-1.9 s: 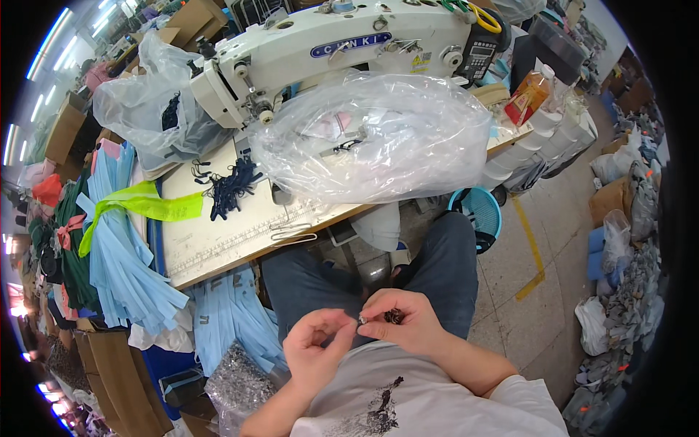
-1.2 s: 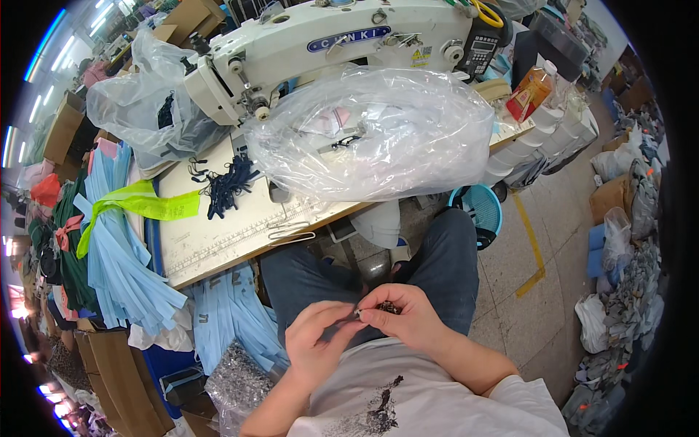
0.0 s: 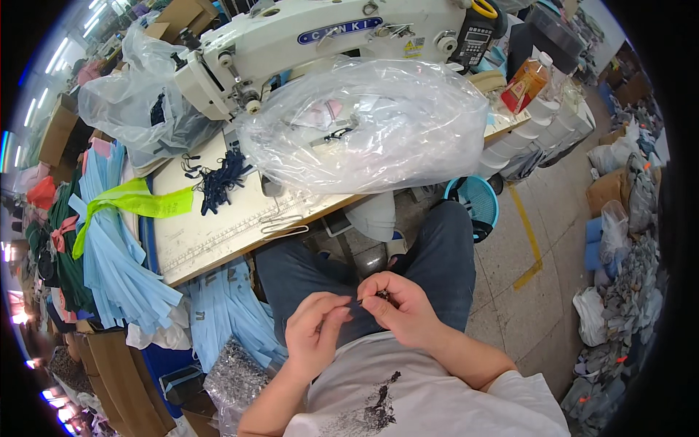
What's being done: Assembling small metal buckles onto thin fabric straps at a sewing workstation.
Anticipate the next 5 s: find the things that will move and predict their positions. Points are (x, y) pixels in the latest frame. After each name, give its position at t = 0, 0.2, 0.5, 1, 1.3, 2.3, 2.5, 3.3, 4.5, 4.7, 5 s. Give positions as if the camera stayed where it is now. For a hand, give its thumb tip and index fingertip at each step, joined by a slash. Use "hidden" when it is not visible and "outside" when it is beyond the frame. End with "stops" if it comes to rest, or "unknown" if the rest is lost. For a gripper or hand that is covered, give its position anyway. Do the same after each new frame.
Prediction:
small metal buckle: (357, 303) (354, 306) hidden hidden hidden (345, 316) (340, 321) hidden hidden hidden hidden
thin navy loop strap: hidden hidden hidden hidden hidden hidden hidden hidden hidden (193, 180) (298, 286)
left hand: (344, 310)/(347, 302) (341, 308)/(340, 301) (349, 313)/(344, 306) (345, 311)/(343, 305) (345, 312)/(342, 304) (343, 320)/(341, 309) (337, 324)/(337, 315) (222, 195)/(209, 185) (202, 171)/(199, 169) (170, 182)/(170, 179) (291, 292)/(285, 272)
right hand: (366, 303)/(364, 299) (363, 307)/(361, 303) (367, 303)/(363, 303) (357, 312)/(352, 300) (360, 309)/(356, 300) (367, 288)/(364, 297) (361, 286)/(358, 294) (369, 280)/(358, 277) (356, 308)/(344, 312) (365, 304)/(354, 309) (372, 303)/(355, 303)

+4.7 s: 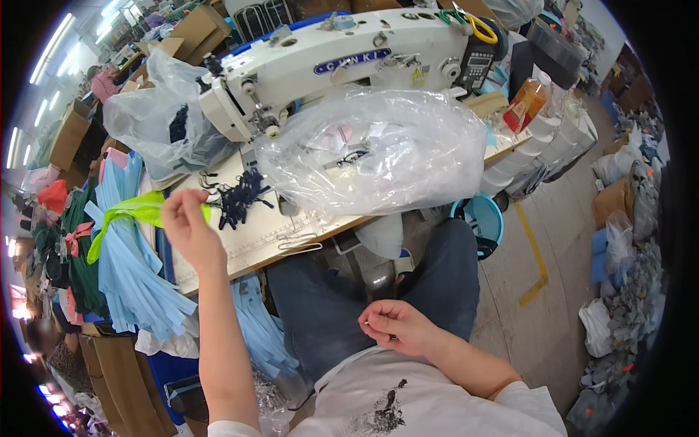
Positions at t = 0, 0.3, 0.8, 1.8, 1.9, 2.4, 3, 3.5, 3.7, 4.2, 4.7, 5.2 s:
handful of small metal buckles: hidden hidden (400, 337) hidden hidden (390, 315) hidden hidden hidden hidden hidden hidden
thin navy loop strap: (212, 198) (311, 299) hidden hidden (354, 323) (357, 322) (360, 320) (359, 319) stops
left hand: (190, 198)/(190, 195) (304, 305)/(298, 286) (345, 331)/(345, 324) (349, 332)/(351, 326) (351, 330)/(349, 324) (352, 329)/(354, 322) (354, 326)/(352, 325) (355, 325)/(352, 319) (354, 324)/(351, 319) (356, 322)/(355, 315) (359, 322)/(358, 311) (354, 322)/(350, 312)

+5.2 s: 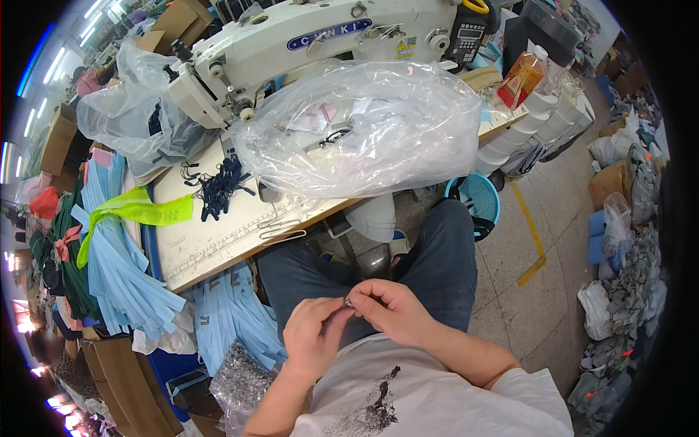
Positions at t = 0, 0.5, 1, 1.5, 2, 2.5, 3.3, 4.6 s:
small metal buckle: (348, 302) (349, 297) (347, 310) hidden hidden hidden hidden (327, 323)
left hand: (346, 311)/(340, 302) (345, 311)/(342, 305) (348, 316)/(342, 309) (347, 311)/(346, 302) (343, 304)/(347, 295) (344, 304)/(345, 293) (341, 310)/(336, 293) (325, 325)/(330, 315)
right hand: (358, 300)/(349, 302) (355, 301)/(350, 296) (363, 293)/(357, 295) (364, 297)/(360, 299) (362, 303)/(359, 300) (357, 300)/(362, 295) (353, 312)/(353, 309) (367, 301)/(363, 304)

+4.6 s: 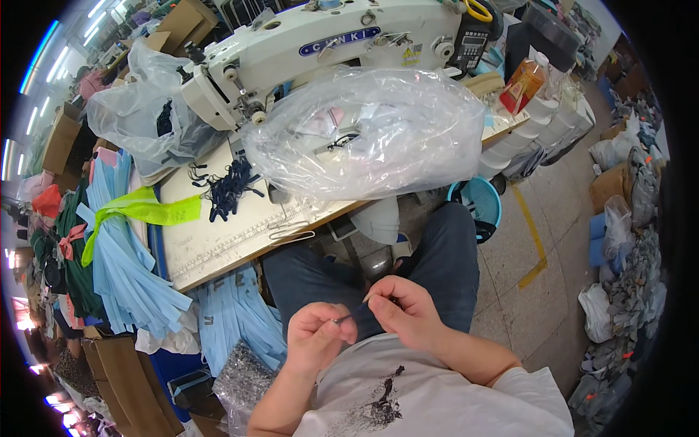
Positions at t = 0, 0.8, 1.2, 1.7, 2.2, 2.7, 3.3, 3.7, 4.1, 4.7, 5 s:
handful of small metal buckles: hidden (387, 308) (385, 305) (384, 302) (382, 298) (397, 319) (396, 322) (388, 298) (393, 305) (398, 305) (395, 300)
left hand: (333, 325)/(338, 314) (238, 220)/(231, 215) (239, 208)/(232, 209) (232, 214)/(229, 214) (281, 282)/(284, 271) (340, 310)/(340, 302) (349, 310)/(349, 305) (353, 308)/(351, 303) (352, 308)/(351, 302) (356, 315)/(352, 304) (357, 311)/(357, 302)
right hand: (374, 301)/(370, 303) (366, 288)/(361, 285) (362, 304)/(356, 312) (363, 306)/(352, 312) (375, 306)/(364, 301) (377, 295)/(361, 293) (375, 293)/(361, 297) (371, 300)/(363, 299) (365, 305)/(363, 295) (368, 308)/(364, 298) (371, 305)/(364, 302)

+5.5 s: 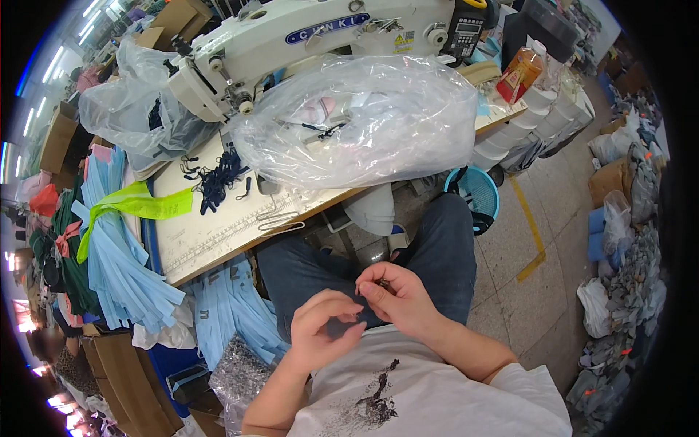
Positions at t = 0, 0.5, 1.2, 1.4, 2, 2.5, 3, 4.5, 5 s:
handful of small metal buckles: (384, 285) (388, 292) (386, 289) (386, 290) (384, 291) (383, 292) (388, 283) (376, 288) (376, 312)
left hand: (355, 320)/(352, 309) (348, 303)/(345, 294) (349, 304)/(345, 297) (351, 302)/(347, 295) (352, 300)/(349, 293) (348, 300)/(345, 294) (349, 304)/(344, 288) (251, 203)/(247, 191) (228, 259)/(217, 247)
right hand: (365, 287)/(359, 286) (366, 293)/(358, 292) (362, 293)/(360, 288) (364, 291)/(363, 287) (366, 295)/(365, 287) (361, 297)/(362, 287) (363, 290)/(364, 284) (365, 272)/(357, 276) (364, 298)/(354, 298)

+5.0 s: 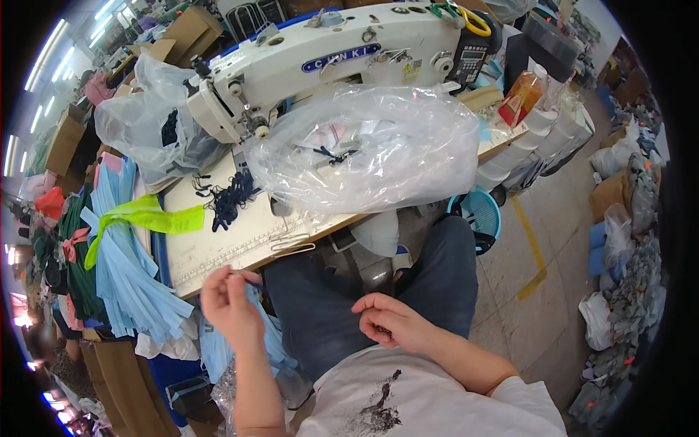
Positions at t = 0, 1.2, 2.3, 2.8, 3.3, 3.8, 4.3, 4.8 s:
handful of small metal buckles: (381, 329) hidden (388, 317) (391, 320) (388, 314) (384, 308) (385, 309) (384, 318)
small metal buckle: hidden (367, 317) (360, 323) (357, 323) (358, 323) (351, 329) hidden hidden
left hand: (240, 276)/(229, 264) (349, 332)/(349, 324) (350, 334)/(348, 328) (351, 332)/(349, 325) (354, 332)/(350, 322) (354, 335)/(344, 326) (358, 333)/(353, 321) (358, 334)/(352, 325)
right hand: (370, 316)/(360, 315) (376, 314)/(366, 310) (365, 329)/(363, 321) (364, 330)/(363, 323) (366, 323)/(360, 320) (369, 306)/(365, 310) (371, 312)/(369, 311) (366, 324)/(365, 322)

